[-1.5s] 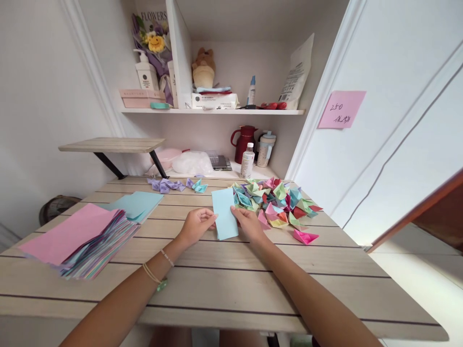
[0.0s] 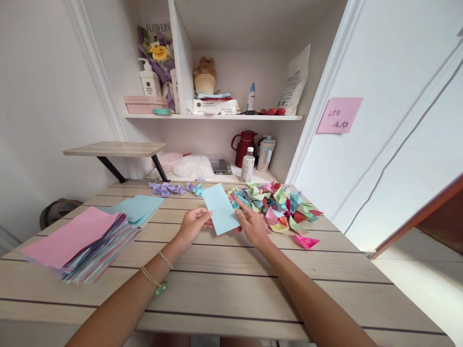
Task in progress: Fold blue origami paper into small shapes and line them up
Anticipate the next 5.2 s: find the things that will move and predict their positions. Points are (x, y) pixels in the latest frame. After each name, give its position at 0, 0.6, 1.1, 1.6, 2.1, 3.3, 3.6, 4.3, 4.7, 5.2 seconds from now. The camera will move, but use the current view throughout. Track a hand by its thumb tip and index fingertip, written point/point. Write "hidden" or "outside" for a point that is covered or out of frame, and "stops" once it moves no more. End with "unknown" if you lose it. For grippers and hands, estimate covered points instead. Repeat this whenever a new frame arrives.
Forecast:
light blue origami paper: (221, 209) (222, 219) (223, 231) (217, 228) (220, 224) (221, 225) (224, 227) (212, 235) (217, 216) (220, 207)
left hand: (213, 214)/(212, 216) (217, 225)/(219, 222) (219, 224)/(217, 223) (216, 220)/(213, 216) (214, 218)/(213, 216) (214, 217)/(212, 216) (215, 218)/(214, 218) (215, 222)/(213, 223) (211, 212)/(209, 204) (228, 227)/(226, 222)
right hand: (237, 213)/(232, 203) (234, 219)/(234, 225) (229, 222)/(229, 224) (228, 228)/(228, 229) (229, 221)/(228, 215) (231, 216)/(231, 218) (233, 216)/(233, 218) (227, 231)/(224, 231) (229, 220)/(229, 223) (228, 218)/(227, 219)

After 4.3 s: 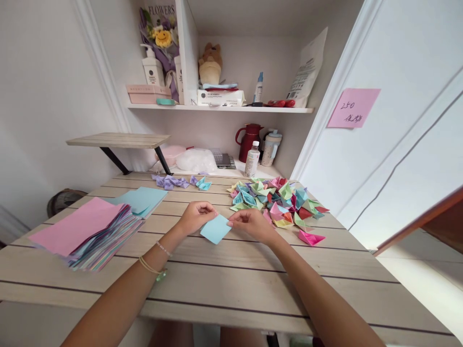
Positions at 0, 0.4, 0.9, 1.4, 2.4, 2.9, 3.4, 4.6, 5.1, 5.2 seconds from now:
light blue origami paper: (216, 228) (221, 210) (224, 201) (228, 199) (222, 203) (215, 210) (221, 204) (224, 206) stops
left hand: (219, 215)/(217, 217) (215, 205)/(213, 198) (232, 221)/(230, 216) (215, 207)/(214, 209) (217, 208)/(217, 209) (210, 201)/(218, 200) (218, 211)/(220, 198) (221, 213)/(224, 210) (222, 214)/(222, 214) (222, 213)/(223, 214)
right hand: (231, 225)/(228, 225) (233, 213)/(233, 217) (233, 212)/(231, 213) (237, 209)/(235, 211) (233, 211)/(230, 210) (226, 220)/(223, 212) (237, 212)/(241, 213) (232, 216)/(236, 213) (233, 215)/(242, 207) (234, 214)/(241, 208)

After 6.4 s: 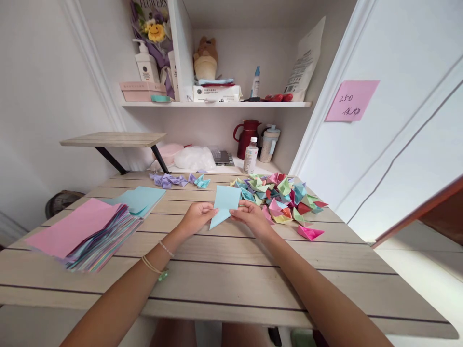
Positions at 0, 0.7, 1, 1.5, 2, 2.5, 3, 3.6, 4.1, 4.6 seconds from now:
light blue origami paper: (225, 204) (227, 212) (226, 211) (233, 201) (231, 200) (230, 200) (233, 199) (210, 228) (221, 206) (221, 206)
left hand: (221, 212)/(221, 215) (220, 218)/(219, 223) (220, 218)/(218, 223) (217, 206)/(219, 208) (226, 213)/(226, 214) (216, 205)/(214, 205) (209, 200)/(210, 200) (217, 212)/(214, 197) (219, 211)/(223, 206) (221, 211)/(223, 211)
right hand: (233, 212)/(235, 206) (229, 222)/(233, 220) (230, 222)/(234, 227) (231, 212)/(235, 220) (227, 209)/(226, 214) (226, 208)/(226, 212) (231, 207)/(230, 210) (226, 238)/(217, 228) (232, 211)/(233, 208) (232, 212)/(234, 200)

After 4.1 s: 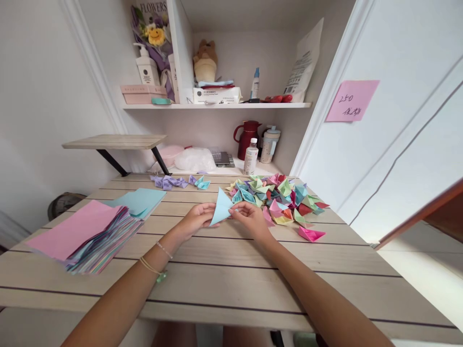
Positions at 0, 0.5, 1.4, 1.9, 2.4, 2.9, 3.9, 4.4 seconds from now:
light blue origami paper: (221, 207) (221, 207) (222, 208) (223, 211) (224, 217) (225, 202) (222, 204) (220, 212)
left hand: (219, 213)/(223, 208) (221, 213)/(223, 212) (221, 213)/(223, 218) (223, 218)/(221, 221) (224, 222)/(219, 228) (226, 215)/(226, 215) (210, 203)/(209, 203) (210, 203)/(217, 206)
right hand: (232, 213)/(233, 210) (232, 213)/(234, 202) (232, 213)/(234, 207) (233, 217)/(231, 213) (230, 229)/(235, 232) (226, 214)/(228, 219) (223, 212)/(222, 215) (226, 221)/(229, 217)

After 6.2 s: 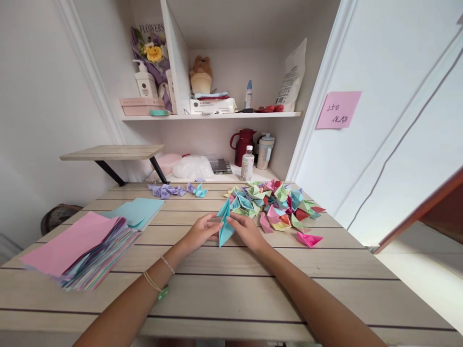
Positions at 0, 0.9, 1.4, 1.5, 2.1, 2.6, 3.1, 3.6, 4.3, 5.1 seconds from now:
light blue origami paper: (225, 223) (219, 227) (228, 225) (229, 225) (220, 227) (228, 230) (220, 227) (225, 226) (225, 230) (217, 218)
left hand: (224, 226)/(224, 217) (215, 224)/(221, 215) (222, 231)/(227, 213) (223, 233)/(227, 213) (215, 223)/(221, 209) (219, 220)/(221, 217) (215, 220)/(214, 217) (218, 220)/(217, 218) (219, 221)/(217, 221) (212, 215)/(209, 215)
right hand: (229, 221)/(222, 215) (226, 228)/(217, 215) (230, 224)/(224, 217) (230, 222)/(226, 214) (225, 224)/(222, 210) (229, 224)/(226, 218) (235, 213)/(230, 208) (227, 220)/(226, 217) (228, 219)/(226, 220) (223, 225)/(221, 224)

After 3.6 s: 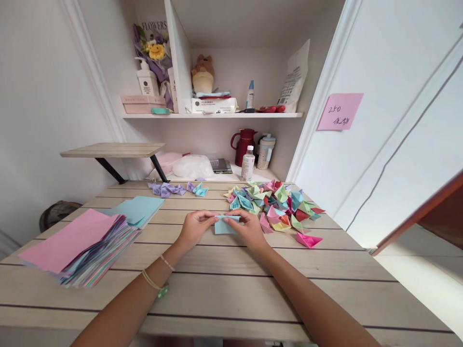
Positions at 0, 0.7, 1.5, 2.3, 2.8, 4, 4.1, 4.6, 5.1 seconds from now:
light blue origami paper: (225, 226) (225, 230) (217, 217) (223, 216) (220, 219) (217, 228) (217, 224) (222, 222) (221, 224)
left hand: (218, 220)/(218, 218) (220, 220)/(218, 220) (213, 214)/(209, 214) (220, 222)/(217, 225) (216, 216)/(215, 220) (214, 221)/(217, 217) (215, 225)/(218, 214) (216, 222)/(217, 218) (216, 220)/(217, 221)
right hand: (227, 220)/(226, 217) (228, 219)/(226, 220) (223, 224)/(221, 224) (225, 222)/(224, 226) (224, 224)/(223, 224) (225, 236)/(220, 225) (228, 229)/(222, 221) stops

